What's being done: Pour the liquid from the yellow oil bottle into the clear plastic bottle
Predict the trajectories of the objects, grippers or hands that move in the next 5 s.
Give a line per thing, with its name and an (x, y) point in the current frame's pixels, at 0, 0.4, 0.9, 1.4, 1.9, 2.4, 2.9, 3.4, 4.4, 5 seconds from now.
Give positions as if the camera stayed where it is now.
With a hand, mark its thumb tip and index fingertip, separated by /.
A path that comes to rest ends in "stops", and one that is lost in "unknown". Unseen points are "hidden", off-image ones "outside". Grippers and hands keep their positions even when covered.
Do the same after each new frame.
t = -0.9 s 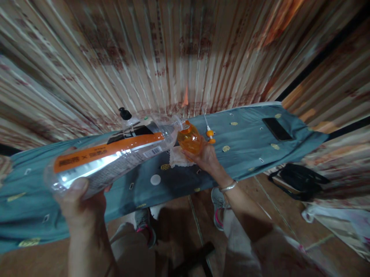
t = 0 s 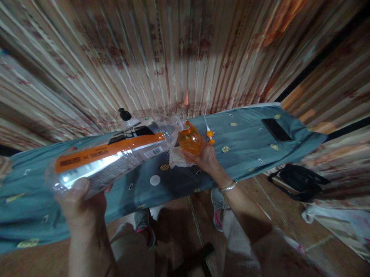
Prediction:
left hand: (96, 173)/(75, 140) (94, 172)/(76, 139) (97, 173)/(69, 140) (96, 174)/(68, 140) (96, 173)/(75, 142) (96, 174)/(80, 144) (97, 174)/(80, 145) (97, 174)/(79, 146) (97, 173)/(73, 138) (98, 176)/(81, 148)

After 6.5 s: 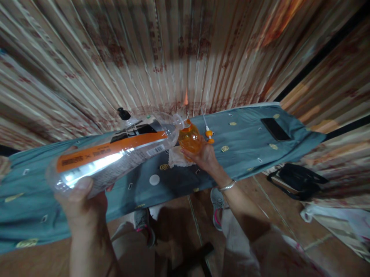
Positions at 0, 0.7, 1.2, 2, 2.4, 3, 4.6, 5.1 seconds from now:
clear plastic bottle with orange label: (114, 156) (113, 156) (114, 156) (114, 155) (114, 155) (125, 153) hidden (131, 153)
left hand: (98, 173)/(80, 141) (99, 174)/(80, 143) (99, 172)/(78, 141) (100, 172)/(77, 140) (99, 174)/(70, 140) (103, 177)/(66, 145) unknown
right hand: (180, 149)/(189, 137) (181, 150)/(189, 137) (180, 150)/(189, 136) (180, 150)/(190, 135) (180, 150)/(190, 136) (184, 149)/(192, 137) (189, 153)/(195, 137) (185, 150)/(191, 137)

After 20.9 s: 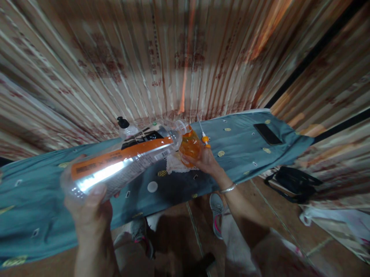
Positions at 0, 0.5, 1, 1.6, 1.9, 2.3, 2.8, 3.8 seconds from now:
clear plastic bottle with orange label: (123, 160) (134, 157) (144, 155) (150, 155) (150, 156) (149, 156) (146, 157) (137, 154)

